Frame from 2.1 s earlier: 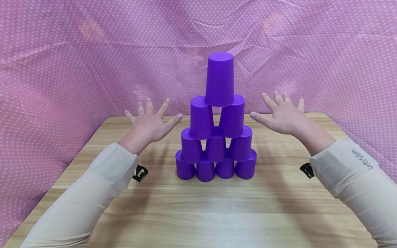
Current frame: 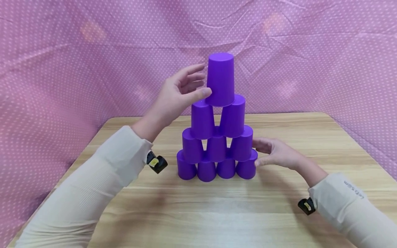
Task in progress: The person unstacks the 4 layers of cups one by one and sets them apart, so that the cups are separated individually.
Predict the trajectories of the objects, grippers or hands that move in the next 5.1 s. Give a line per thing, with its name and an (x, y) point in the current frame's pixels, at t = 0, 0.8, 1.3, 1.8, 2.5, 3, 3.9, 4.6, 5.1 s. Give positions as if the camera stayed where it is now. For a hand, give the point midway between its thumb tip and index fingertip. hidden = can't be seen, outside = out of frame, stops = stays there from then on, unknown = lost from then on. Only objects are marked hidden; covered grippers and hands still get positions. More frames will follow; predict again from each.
purple plastic cup: (220, 80) (221, 80) (221, 80) (221, 80) (211, 69) (190, 65) (144, 80) (141, 99) (140, 113)
left hand: (204, 78) (214, 75) (217, 77) (217, 76) (207, 65) (186, 61) (141, 77) (137, 96) (136, 111)

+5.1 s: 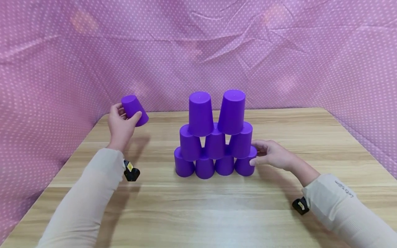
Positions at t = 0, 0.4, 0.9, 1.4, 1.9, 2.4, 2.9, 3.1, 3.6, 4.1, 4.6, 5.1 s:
purple plastic cup: (135, 111) (135, 120) (139, 129) (152, 128) (145, 116) (151, 131) (164, 144) stops
left hand: (130, 108) (130, 118) (133, 128) (137, 132) (137, 128) (137, 134) (133, 137) (131, 131) (136, 117) (155, 103) (178, 101) (195, 106)

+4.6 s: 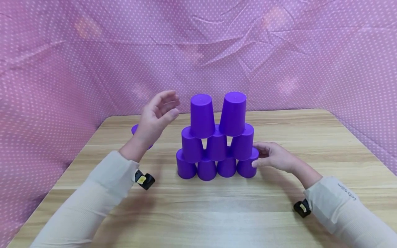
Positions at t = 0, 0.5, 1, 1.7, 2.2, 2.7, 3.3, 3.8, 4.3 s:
purple plastic cup: (202, 116) (202, 116) (203, 116) (203, 116) (202, 116) (199, 112) (184, 108) (166, 107) (149, 111)
left hand: (174, 102) (190, 107) (197, 112) (199, 114) (198, 115) (195, 110) (180, 106) (162, 104) (146, 108)

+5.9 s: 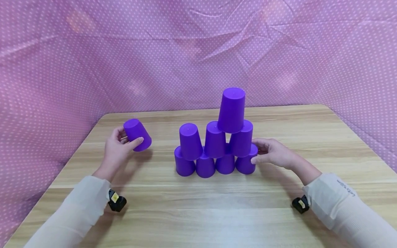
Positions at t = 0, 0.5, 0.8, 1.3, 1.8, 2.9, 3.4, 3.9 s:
purple plastic cup: (137, 135) (138, 139) (139, 143) stops
left hand: (133, 132) (133, 137) (134, 140) (136, 143) (137, 143) (133, 136) (135, 120) (155, 107)

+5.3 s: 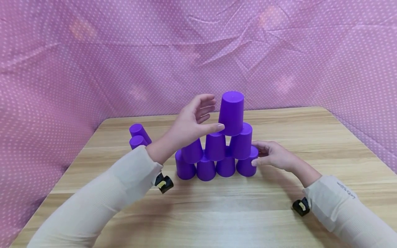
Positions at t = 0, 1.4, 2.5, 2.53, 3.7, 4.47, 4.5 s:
purple plastic cup: (231, 114) (233, 114) (227, 106) (226, 106) (183, 100) (152, 108) (151, 108)
left hand: (216, 110) (230, 110) (225, 103) (224, 102) (179, 97) (148, 104) (147, 104)

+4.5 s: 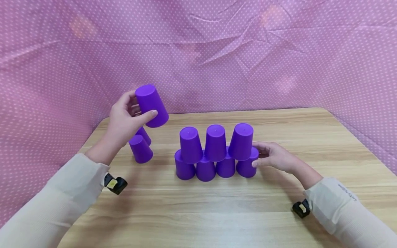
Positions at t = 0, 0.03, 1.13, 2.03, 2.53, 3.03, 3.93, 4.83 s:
purple plastic cup: (152, 106) (151, 106) (114, 120) (117, 137) (119, 141) (120, 143) stops
left hand: (148, 102) (147, 102) (109, 116) (112, 134) (114, 139) (116, 140) (119, 142) (115, 145)

